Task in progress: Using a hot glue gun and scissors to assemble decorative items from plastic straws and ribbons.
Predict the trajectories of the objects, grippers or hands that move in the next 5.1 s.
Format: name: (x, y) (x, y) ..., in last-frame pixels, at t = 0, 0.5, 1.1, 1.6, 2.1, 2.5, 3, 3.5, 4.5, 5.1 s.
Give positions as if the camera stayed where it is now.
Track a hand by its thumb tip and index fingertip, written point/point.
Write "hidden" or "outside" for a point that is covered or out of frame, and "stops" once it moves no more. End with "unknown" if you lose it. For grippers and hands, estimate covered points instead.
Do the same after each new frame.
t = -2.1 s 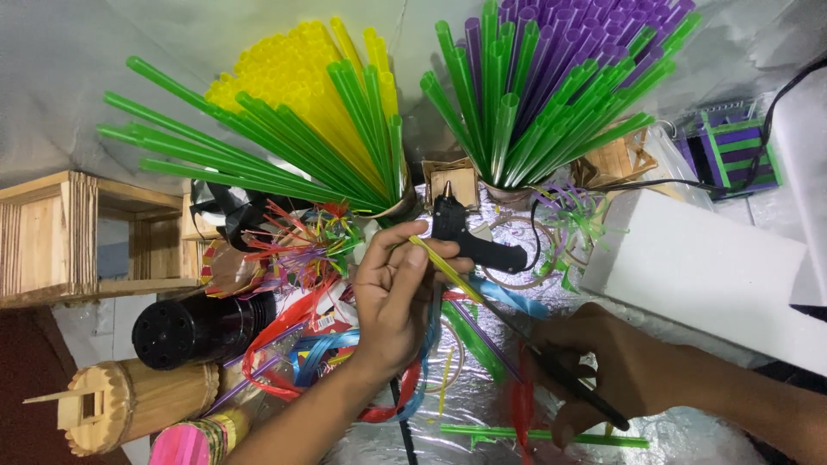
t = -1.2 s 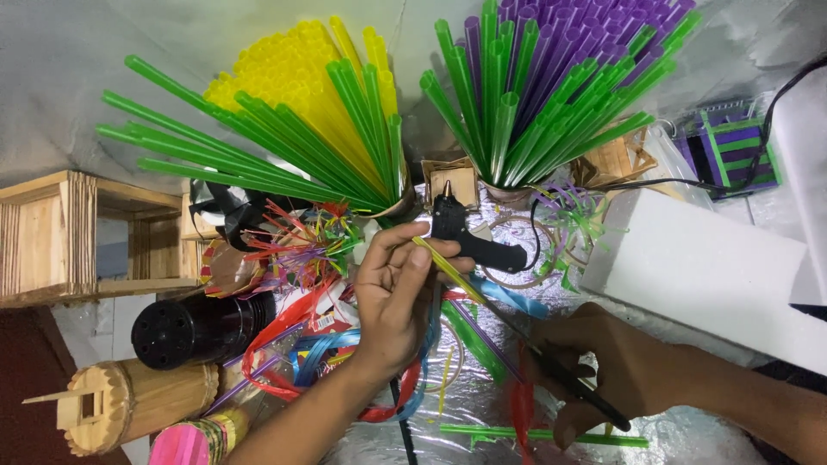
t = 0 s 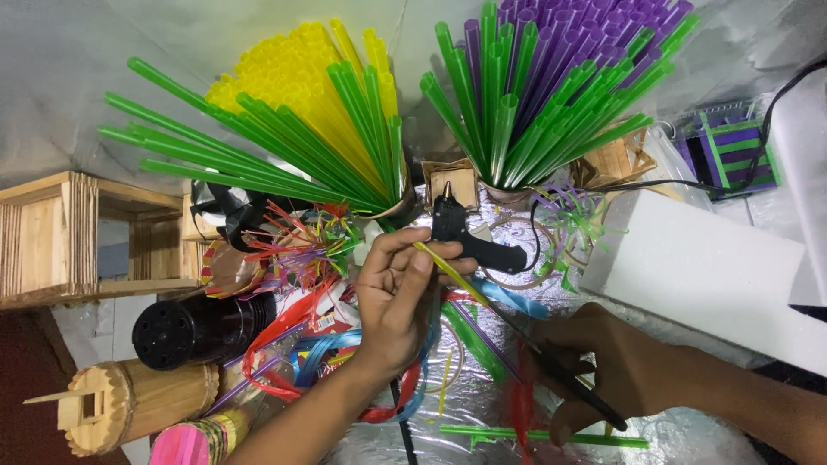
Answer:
short yellow straw piece: (450, 273) (449, 272) (455, 275) (456, 276) (462, 282) (461, 280) (461, 281) (467, 284) stops
left hand: (425, 260)/(430, 236) (425, 260)/(429, 236) (427, 262)/(435, 236) (428, 262)/(436, 235) (426, 258)/(438, 242) (426, 259)/(438, 239) (429, 262)/(440, 242) (438, 265)/(447, 245) stops
right hand: (556, 438)/(549, 388) (553, 433)/(546, 386) (556, 434)/(549, 389) (553, 436)/(543, 388) (556, 436)/(546, 392) (551, 434)/(545, 387) (569, 438)/(564, 397) (558, 440)/(554, 395) (576, 439)/(564, 395) (558, 417)/(559, 391)

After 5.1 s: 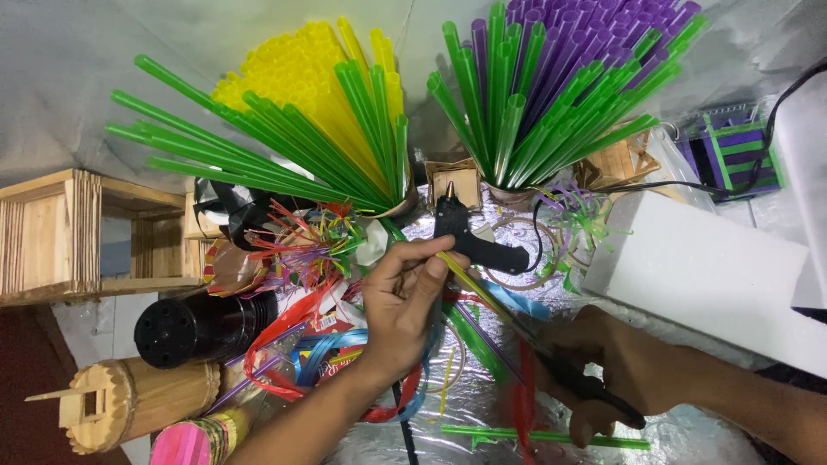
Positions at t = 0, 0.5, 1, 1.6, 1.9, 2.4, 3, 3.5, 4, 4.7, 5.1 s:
short yellow straw piece: (470, 283) (470, 283) (472, 286) (474, 287) (475, 287) (486, 297) (487, 298) (489, 298) (494, 302) (500, 307) (501, 308)
left hand: (441, 264)/(450, 244) (440, 265)/(449, 245) (444, 268)/(453, 247) (444, 267)/(453, 247) (445, 267)/(452, 247) (455, 272)/(464, 255) (453, 270)/(465, 254) (456, 271)/(467, 256) (461, 275)/(475, 262) (467, 281)/(481, 271) (470, 282)/(482, 274)
right hand: (560, 418)/(561, 393) (573, 436)/(558, 396) (563, 437)/(561, 397) (568, 435)/(555, 395) (564, 434)/(562, 396) (562, 432)/(556, 393) (561, 431)/(557, 393) (553, 429)/(557, 392) stops

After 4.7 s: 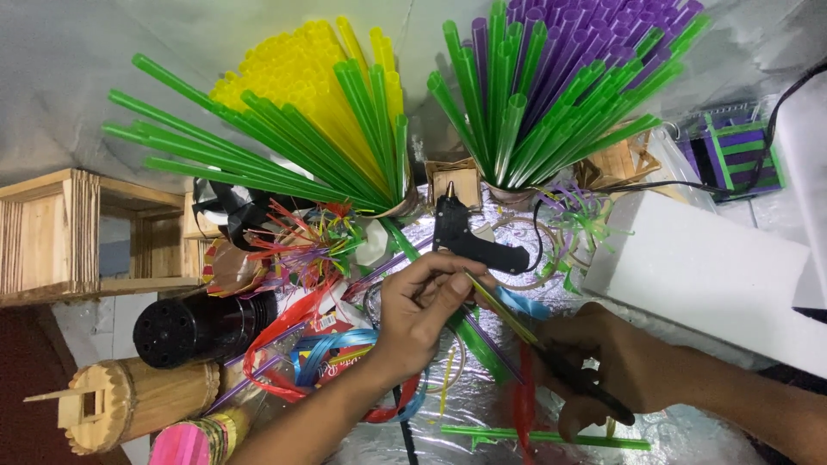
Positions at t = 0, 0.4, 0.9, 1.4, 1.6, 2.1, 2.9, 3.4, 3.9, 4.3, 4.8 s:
short yellow straw piece: (500, 307) (501, 308) (501, 307) (477, 287) (459, 274) (447, 267) (454, 270) (458, 270) stops
left hand: (467, 280)/(481, 271) (470, 282)/(482, 273) (470, 282)/(483, 274) (453, 272)/(459, 251) (434, 260)/(438, 230) (418, 253)/(424, 227) (423, 253)/(432, 227) (443, 263)/(436, 227) (448, 265)/(442, 231) (448, 267)/(442, 230) (439, 261)/(443, 232)
right hand: (557, 429)/(558, 391) (555, 428)/(552, 389) (556, 428)/(549, 388) (570, 433)/(552, 393) (578, 442)/(569, 399) (590, 445)/(566, 398) (582, 441)/(563, 396) (572, 438)/(558, 393) (573, 438)/(558, 393) (575, 433)/(548, 390) (566, 433)/(556, 391)

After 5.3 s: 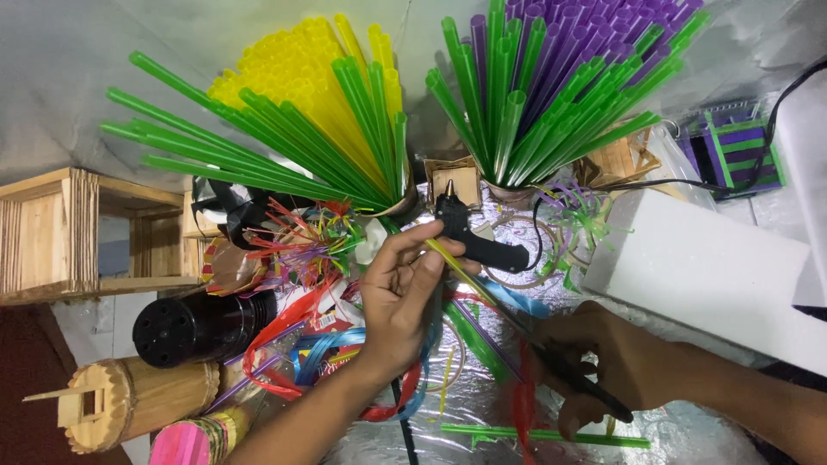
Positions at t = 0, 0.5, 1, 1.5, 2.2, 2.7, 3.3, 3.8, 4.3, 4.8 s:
short yellow straw piece: (461, 271) (467, 276) (475, 282) (473, 282) (481, 287) (486, 291) (491, 294) (491, 294) (494, 297) (497, 299)
left hand: (436, 259)/(442, 230) (444, 263)/(447, 233) (452, 268)/(454, 238) (439, 259)/(453, 235) (449, 263)/(453, 234) (454, 266)/(455, 256) (458, 268)/(461, 256) (456, 267)/(462, 255) (461, 271)/(466, 258) (465, 275)/(468, 261)

